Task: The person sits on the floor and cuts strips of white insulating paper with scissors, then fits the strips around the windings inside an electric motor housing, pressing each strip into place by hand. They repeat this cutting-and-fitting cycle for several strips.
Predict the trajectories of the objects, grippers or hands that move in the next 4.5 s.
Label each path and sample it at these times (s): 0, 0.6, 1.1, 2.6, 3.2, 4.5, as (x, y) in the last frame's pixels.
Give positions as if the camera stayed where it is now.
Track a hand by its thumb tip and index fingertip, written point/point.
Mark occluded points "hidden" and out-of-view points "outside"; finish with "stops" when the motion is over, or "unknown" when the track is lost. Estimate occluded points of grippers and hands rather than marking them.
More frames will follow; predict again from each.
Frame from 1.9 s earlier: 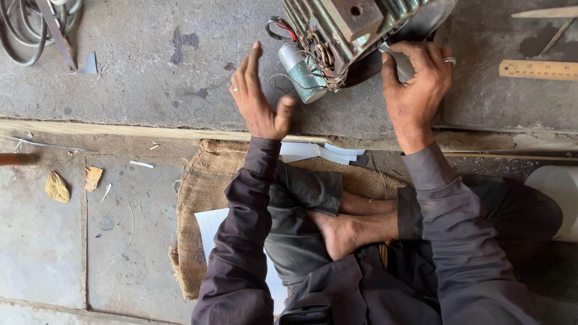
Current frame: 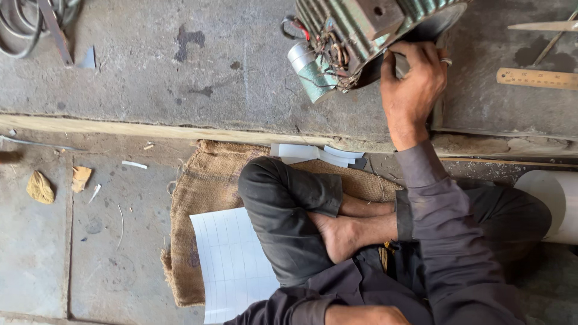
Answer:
right hand: (390, 57)/(394, 50) (387, 64)/(401, 38) (387, 66)/(397, 54) (386, 63)/(394, 54) (387, 61)/(396, 54) (367, 85)/(389, 58)

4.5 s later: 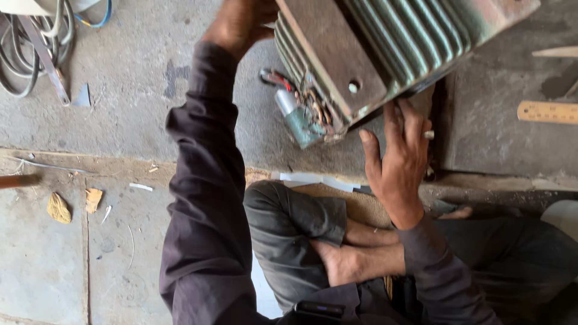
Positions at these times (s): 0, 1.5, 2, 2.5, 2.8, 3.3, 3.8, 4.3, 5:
wide white paper strip: (342, 185) (342, 185) (342, 185) (342, 185) (342, 185) (342, 185) (330, 184) (323, 181) (340, 209)
left hand: outside (302, 9)/(315, 6) unknown
right hand: (361, 130)/(386, 100) (358, 132)/(381, 105) (395, 130)/(418, 102) (441, 244)/(399, 215) outside (336, 209)/(337, 190) (329, 187)/(332, 182) (314, 192)/(313, 179) (337, 217)/(335, 208)

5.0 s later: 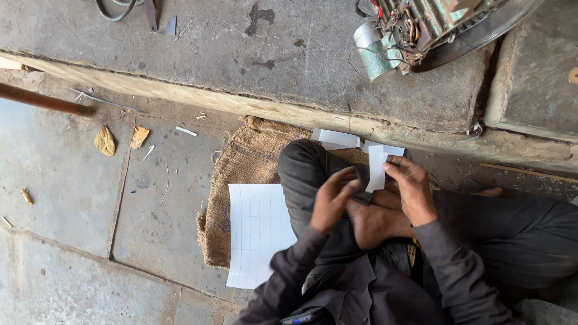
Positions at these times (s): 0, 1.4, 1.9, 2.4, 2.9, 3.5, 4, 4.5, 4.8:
wide white paper strip: (377, 169) (373, 173) (391, 177) (392, 193) (398, 168) (398, 198) (400, 193) (410, 212) (414, 221)
left hand: (355, 182)/(354, 170) (368, 172)/(367, 169) (383, 192)/(383, 187) (384, 205)/(384, 213) (405, 209)/(410, 169) (330, 128)/(344, 116) (393, 193)/(397, 189) (403, 199)/(406, 187) (414, 203)/(414, 195)
right hand: (382, 162)/(380, 156) (377, 165)/(379, 159) (389, 172)/(371, 161) (464, 141)/(440, 147) (428, 186)/(418, 177) (421, 218)/(414, 220) (415, 214)/(410, 208) (424, 197)/(425, 188) (428, 202)/(427, 195)

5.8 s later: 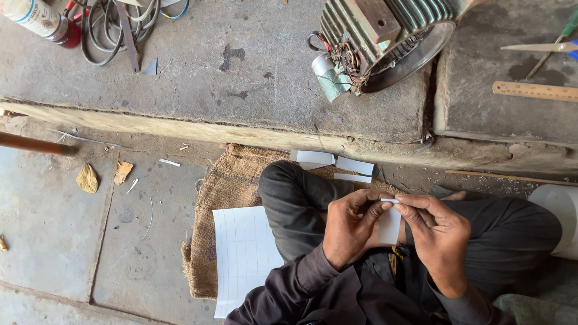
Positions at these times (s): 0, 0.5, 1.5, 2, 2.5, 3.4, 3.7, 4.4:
wide white paper strip: (389, 222) (390, 220) (388, 216) (387, 216) (386, 214) (392, 209) (390, 205) (383, 216)

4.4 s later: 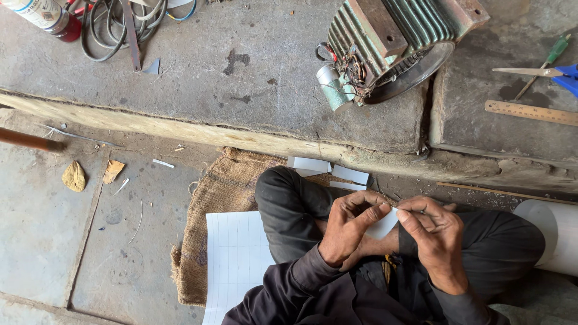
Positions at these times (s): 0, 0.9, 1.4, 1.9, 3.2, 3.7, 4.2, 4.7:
right hand: (402, 213)/(399, 210) (398, 206)/(398, 192) (396, 211)/(396, 203) (396, 213)/(396, 204) (400, 209)/(403, 200) stops

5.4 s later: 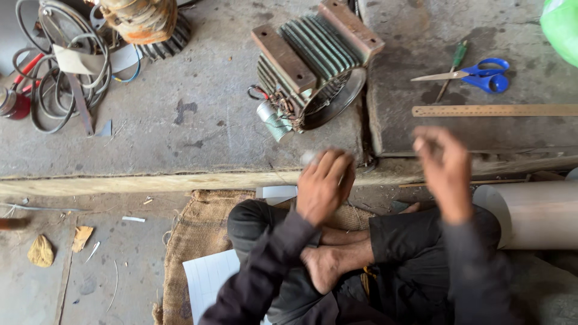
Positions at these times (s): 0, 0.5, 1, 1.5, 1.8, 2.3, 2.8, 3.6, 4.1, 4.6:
wide white paper strip: (310, 158) (382, 125) (398, 127) (397, 128) (397, 130) (399, 130) (399, 128) (399, 129) (400, 129) (407, 141)
long metal ruler: (497, 110) (518, 102) (525, 105) (514, 108) (510, 109) (513, 104) (519, 105) (508, 108) (529, 101) (519, 106)
left hand: (350, 170)/(349, 158) (406, 135)/(410, 124) (427, 155)/(418, 126) (434, 160)/(421, 127) (433, 161)/(420, 128) (434, 160)/(420, 127) (425, 159)/(416, 126) (424, 168)/(415, 129) (422, 165)/(415, 128) (387, 129)/(369, 107)
right hand: (411, 142)/(411, 132) (415, 114)/(418, 102) (430, 119)/(427, 112) (427, 127)/(426, 117) (427, 126)/(425, 118) (425, 117)/(426, 109) (426, 123)/(425, 115) (429, 135)/(424, 126) (431, 118)/(428, 109) (422, 134)/(428, 128)

